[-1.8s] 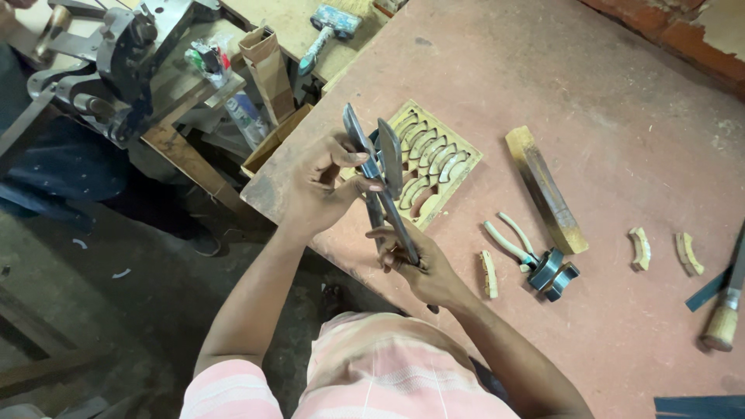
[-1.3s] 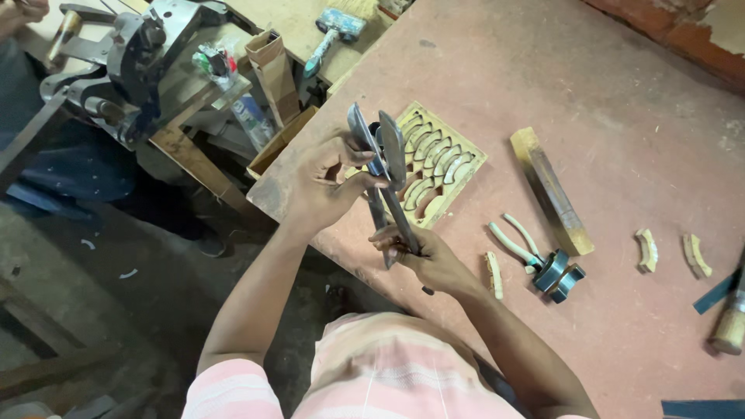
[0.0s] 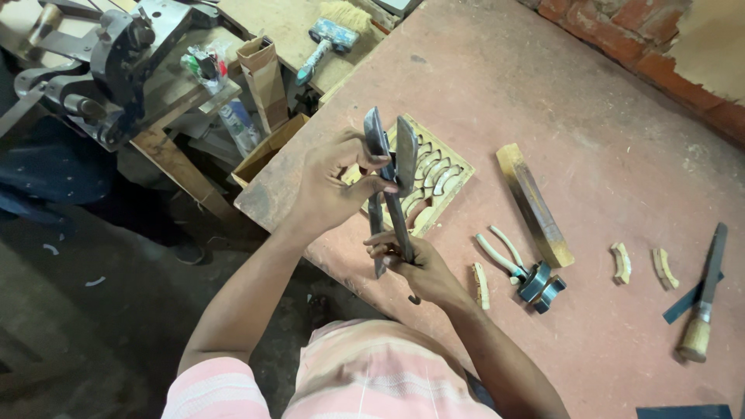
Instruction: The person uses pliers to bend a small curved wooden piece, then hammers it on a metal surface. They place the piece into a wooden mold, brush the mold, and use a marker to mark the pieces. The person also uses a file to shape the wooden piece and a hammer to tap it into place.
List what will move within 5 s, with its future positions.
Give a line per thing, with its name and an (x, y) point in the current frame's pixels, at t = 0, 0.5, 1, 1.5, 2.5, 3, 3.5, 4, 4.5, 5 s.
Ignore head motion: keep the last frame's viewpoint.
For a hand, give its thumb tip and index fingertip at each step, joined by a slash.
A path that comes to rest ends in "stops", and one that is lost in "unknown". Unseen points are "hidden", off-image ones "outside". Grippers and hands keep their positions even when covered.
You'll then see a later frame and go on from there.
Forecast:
large metal tin snips: (388, 186) (391, 183) (396, 187) (398, 189) (395, 193) (388, 214) (363, 194) (375, 176) (375, 167) (363, 179)
bent dark steel piece: (388, 170) (388, 166) (394, 174) (397, 177) (394, 184) hidden hidden hidden hidden hidden
left hand: (387, 182)/(370, 170) (393, 179)/(377, 159) (397, 186)/(381, 166) (397, 189)/(383, 171) (396, 196)/(386, 176) (383, 221)/(378, 200) (356, 201)/(344, 183) (376, 175)/(360, 166) (380, 172)/(368, 157) (368, 170)/(356, 164)
right hand: (385, 261)/(371, 244) (390, 272)/(368, 249) (383, 263)/(368, 244) (385, 266)/(372, 251) (362, 277)/(370, 234) (353, 294)/(357, 261) (342, 272)/(352, 260) (365, 231)/(357, 221) (365, 211)/(358, 200) (351, 264)/(356, 228)

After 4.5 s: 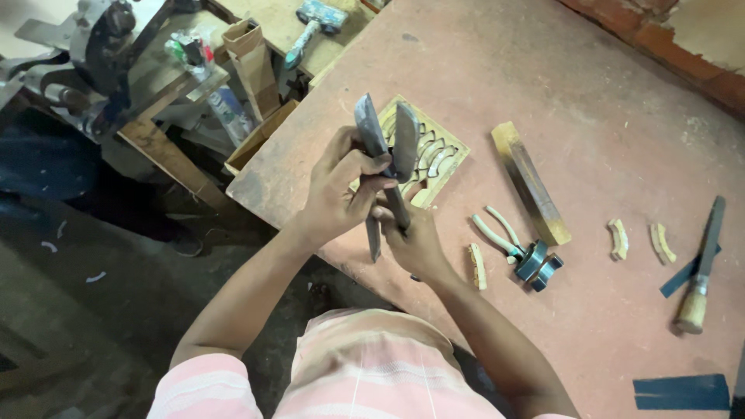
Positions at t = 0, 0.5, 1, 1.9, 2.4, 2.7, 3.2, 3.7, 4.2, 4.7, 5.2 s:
large metal tin snips: (388, 172) (378, 183) (416, 171) (446, 174) (442, 179) (432, 186) (437, 184) (402, 155) (467, 37) (410, 55) hidden
bent dark steel piece: hidden hidden hidden hidden hidden hidden hidden hidden (281, 208) (393, 234) (528, 296)
left hand: (393, 178)/(381, 164) (381, 176)/(369, 172) (418, 167)/(410, 159) (452, 167)/(441, 158) (450, 172)/(429, 166) (438, 177)/(423, 173) (450, 179)/(435, 174) outside (274, 200)/(279, 195) (397, 228)/(400, 218) (446, 188)/(440, 183)
right hand: (378, 216)/(370, 205) (366, 269)/(369, 232) (366, 257)/(381, 235) (416, 220)/(414, 196) (411, 225)/(410, 221) (407, 229)/(406, 213) (381, 252)/(399, 242) (388, 232)/(390, 226) (440, 38)/(446, 43) (384, 252)/(393, 243) (512, 297)/(515, 293)

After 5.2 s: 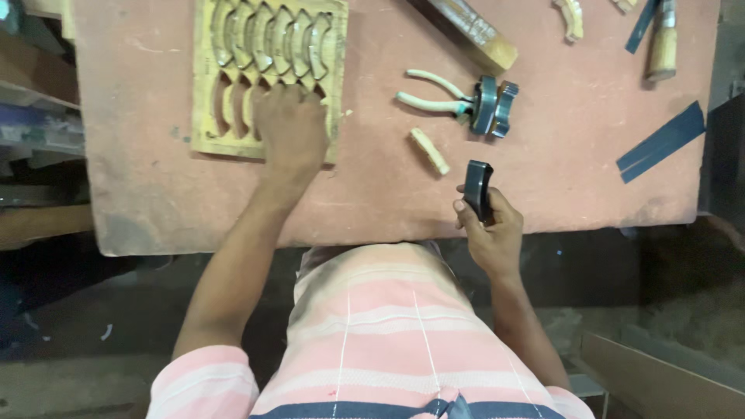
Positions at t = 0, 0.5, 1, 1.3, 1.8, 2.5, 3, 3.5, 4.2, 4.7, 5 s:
wooden mold board with curved slots: (269, 74) (269, 74) (269, 74) (269, 74) (269, 74) (211, 142) (161, 161) (192, 163) (235, 199) (295, 191) (247, 179)
long wooden block: (468, 29) (468, 29) (468, 29) (468, 29) (468, 29) (468, 29) (468, 29) (468, 29) (468, 29) (468, 29) (453, 43)
bent dark steel piece: (477, 190) (441, 185) (466, 174) (476, 170) (474, 178) (245, 70) (307, 217) (394, 53) (221, 172) (271, 181) (270, 187)
small curved wooden piece: (428, 151) (405, 181) (422, 161) stops
left hand: (325, 107)/(315, 104) (374, 147)/(358, 99) (340, 178)/(308, 143) (339, 174)/(298, 141) (332, 196)/(293, 158) (311, 253)/(288, 224) (212, 239)/(180, 222) (262, 208)/(234, 183) (229, 212)/(217, 192) (281, 201)/(283, 196) (285, 199)/(281, 200)
right hand: (459, 201)/(462, 191) (421, 192)/(439, 183) (441, 179)/(460, 161) (455, 166)/(476, 152) (474, 172)/(472, 150) (246, 70)/(253, 68) (322, 213)/(312, 201) (363, 89)/(367, 69) (273, 182)/(228, 170) (317, 162)/(280, 156) (460, 74)/(478, 49)

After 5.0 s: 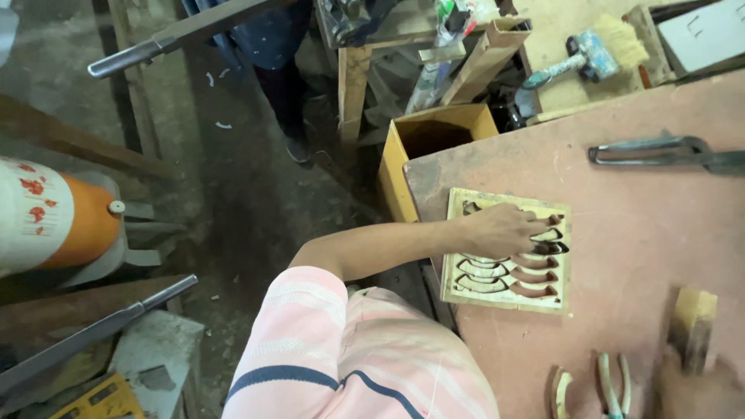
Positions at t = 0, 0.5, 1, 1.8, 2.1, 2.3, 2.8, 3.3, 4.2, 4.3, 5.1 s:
wooden mold board with curved slots: (506, 250) (506, 250) (506, 250) (506, 250) (506, 250) (506, 250) (506, 250) (506, 250) (506, 250) (506, 250) (478, 213)
long wooden block: (693, 338) outside (587, 250) (578, 248) (584, 261) (656, 236) (659, 246) stops
bent dark steel piece: (547, 247) (552, 227) (553, 203) (549, 200) (547, 203) (553, 206) (565, 209) (547, 200) stops
small curved wooden piece: (561, 393) (561, 393) (561, 393) (561, 393) (561, 393) (561, 393) (561, 393) (561, 393) (561, 393) (561, 393) (515, 249)
left hand: (521, 254)/(512, 249) (516, 236)/(527, 242) (516, 212)/(521, 205) (516, 212)/(513, 206) (513, 213)/(512, 207) (517, 216)/(523, 212) (530, 211)/(537, 212) (529, 326)/(544, 326) (440, 86)/(458, 58) (438, 77)/(450, 54) (507, 198)/(534, 160)
right hand: (666, 352)/(697, 360) outside/(716, 341) (576, 290)/(625, 266) (565, 290)/(603, 265) (583, 288)/(616, 262) (642, 262)/(689, 234) (557, 298)/(561, 291) (529, 327)/(524, 325) (505, 403)/(511, 370) (521, 406)/(531, 373) (524, 248)/(533, 238)

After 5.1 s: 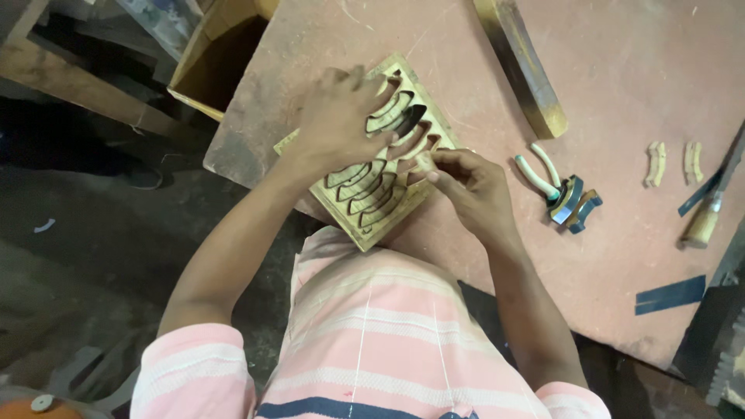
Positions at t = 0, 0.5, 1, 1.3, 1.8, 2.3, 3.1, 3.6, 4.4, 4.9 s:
wooden mold board with curved slots: (372, 152) (374, 158) (374, 154) (360, 172) stops
long wooden block: (519, 64) (519, 64) (519, 64) (519, 64) (519, 64) (514, 53) (594, 48) (542, 91) (575, 129) (510, 87)
small curved wooden piece: (426, 163) (402, 147) (389, 123) (389, 132) (396, 134) (384, 142) (387, 154) stops
left hand: (387, 138)/(384, 80) (380, 127)/(389, 94) (362, 149)/(393, 115) (362, 156)/(382, 127) (382, 150)/(379, 127) (372, 151)/(366, 137) (371, 157)/(366, 147) (349, 157)/(342, 131) (324, 240)/(244, 209) (319, 234)/(239, 203)
right hand: (433, 175)/(435, 157) (409, 153)/(405, 141) (410, 138)/(400, 129) (404, 137)/(400, 129) (409, 145)/(403, 110) (520, 65)/(506, 83) (599, 21)/(579, 5) (533, 88)/(549, 58) (617, 154)/(594, 117) (474, 99)/(473, 82)

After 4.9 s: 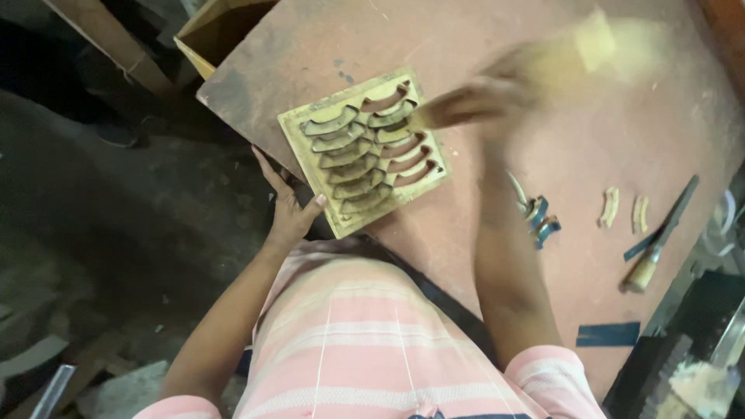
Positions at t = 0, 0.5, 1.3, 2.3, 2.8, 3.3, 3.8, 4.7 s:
wooden mold board with curved slots: (363, 151) (363, 151) (344, 140) (379, 137) stops
long wooden block: (524, 84) (484, 226) (476, 242) (477, 249) (477, 249) (477, 249) (477, 249) (486, 240)
bent dark steel piece: (537, 214) (537, 214) (537, 214) (537, 214) (537, 214) (583, 208) (591, 205) (588, 210)
wide dark blue steel strips: (608, 335) (608, 335) (608, 301) (610, 322) stops
left hand: (324, 195)/(254, 152) (328, 192)/(260, 153) (394, 218)/(402, 184) (415, 217)/(425, 186) (418, 216)/(427, 187) (420, 216)/(428, 187) (421, 214)/(427, 183) (388, 124)/(396, 116)
right hand: (498, 79)/(499, 64) (483, 242)/(506, 213) (603, 302)/(609, 304) (556, 274)/(559, 266) (591, 261)/(593, 256) (555, 220)/(573, 202) (534, 210)/(537, 196) (487, 259)/(513, 242)

